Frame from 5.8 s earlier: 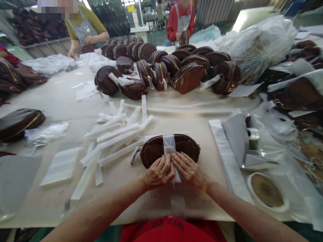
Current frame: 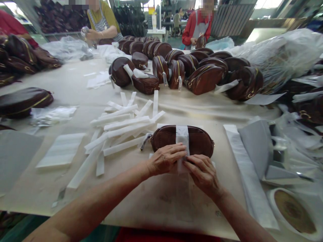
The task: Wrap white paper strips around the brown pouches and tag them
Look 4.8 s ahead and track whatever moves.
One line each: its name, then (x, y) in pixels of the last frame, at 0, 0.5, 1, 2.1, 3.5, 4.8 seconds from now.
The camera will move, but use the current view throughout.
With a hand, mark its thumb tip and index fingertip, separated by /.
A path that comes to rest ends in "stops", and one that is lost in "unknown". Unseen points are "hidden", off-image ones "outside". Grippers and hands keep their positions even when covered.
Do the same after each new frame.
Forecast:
wide white paper band: (182, 141) (183, 141) (184, 144) (184, 169) (182, 139) (183, 135)
left hand: (178, 158)/(187, 154) (187, 171)/(187, 156) (186, 164)/(187, 158) (184, 160)/(187, 157) (185, 157)/(184, 158) (187, 148)/(187, 138)
right hand: (189, 167)/(184, 163) (194, 171)/(183, 164) (201, 190)/(191, 178) (197, 210)/(183, 208) (185, 140)/(183, 142) (189, 133)/(189, 134)

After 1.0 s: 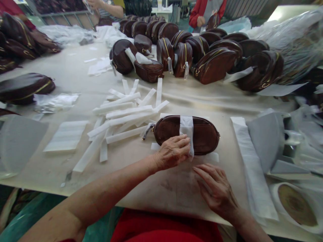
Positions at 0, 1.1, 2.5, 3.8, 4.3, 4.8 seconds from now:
wide white paper band: (187, 134) (186, 159) (186, 129) (187, 125) (188, 130) (189, 130)
left hand: (188, 154)/(190, 148) (186, 151)/(190, 147) (188, 147)/(186, 148) (190, 138)/(190, 128) (189, 138)/(193, 129) (189, 138)/(194, 130)
right hand: (202, 180)/(192, 168) (197, 197)/(183, 195) (189, 130)/(186, 132) (193, 123)/(194, 124) unknown

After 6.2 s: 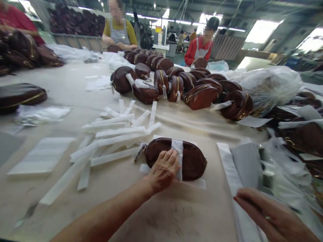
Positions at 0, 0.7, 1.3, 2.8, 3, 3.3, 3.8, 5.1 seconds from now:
left hand: (179, 165)/(179, 157) (179, 166)/(180, 159) (177, 164)/(177, 163) (179, 166)/(181, 160) (178, 166)/(180, 160) (178, 167)/(180, 161) (176, 166)/(177, 163) (178, 171)/(183, 167)
right hand: (240, 203)/(237, 202) (177, 146)/(177, 142) (182, 166)/(170, 158) outside/(290, 241) (230, 200)/(226, 199) (177, 147)/(179, 150) (178, 139)/(178, 139) outside

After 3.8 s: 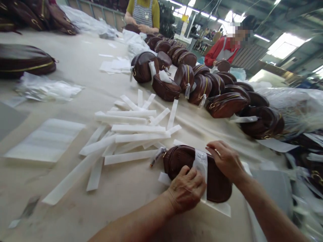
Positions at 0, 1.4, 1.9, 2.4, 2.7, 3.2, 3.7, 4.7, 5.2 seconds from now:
brown zippered pouch: (198, 173) (198, 173) (198, 173) (198, 173) (198, 173) (198, 173) (198, 173) (201, 180) (199, 182)
wide white paper band: (201, 169) (206, 183) stops
hang tag with string: hidden hidden hidden hidden outside hidden hidden (180, 179) (178, 175)
left hand: (204, 185)/(204, 180) (209, 194)/(214, 190) (207, 192)/(213, 189) (209, 194)/(212, 190) (263, 232)/(269, 224) outside (220, 241)/(216, 241) (163, 159)/(169, 157) (164, 162)/(170, 156)
right hand: (206, 152)/(205, 151) outside outside unknown

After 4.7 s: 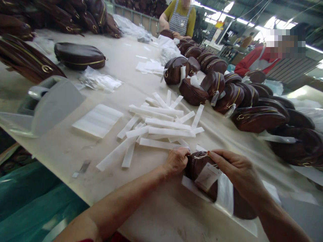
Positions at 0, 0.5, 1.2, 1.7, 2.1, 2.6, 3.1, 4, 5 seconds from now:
left hand: (185, 157)/(190, 157) (185, 160)/(191, 156) (184, 161)/(186, 163) (184, 164)/(185, 166) (186, 160)/(188, 163) (181, 161)/(187, 163) (181, 145)/(181, 149) (185, 155)/(189, 153) (185, 150)/(184, 151)
right hand: (208, 155)/(204, 158) (192, 149)/(192, 157) (190, 154)/(194, 164) (189, 156)/(190, 163) (189, 155)/(190, 162) (189, 155)/(192, 163) (188, 154)/(185, 157) (189, 153)/(188, 157) (191, 157)/(188, 156)

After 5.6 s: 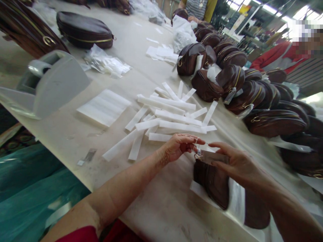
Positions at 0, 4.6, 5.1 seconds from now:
brown zippered pouch: (247, 98) (248, 95) (256, 136)
right hand: (214, 160)/(205, 149) (249, 93)/(269, 95) (273, 140)/(289, 137)

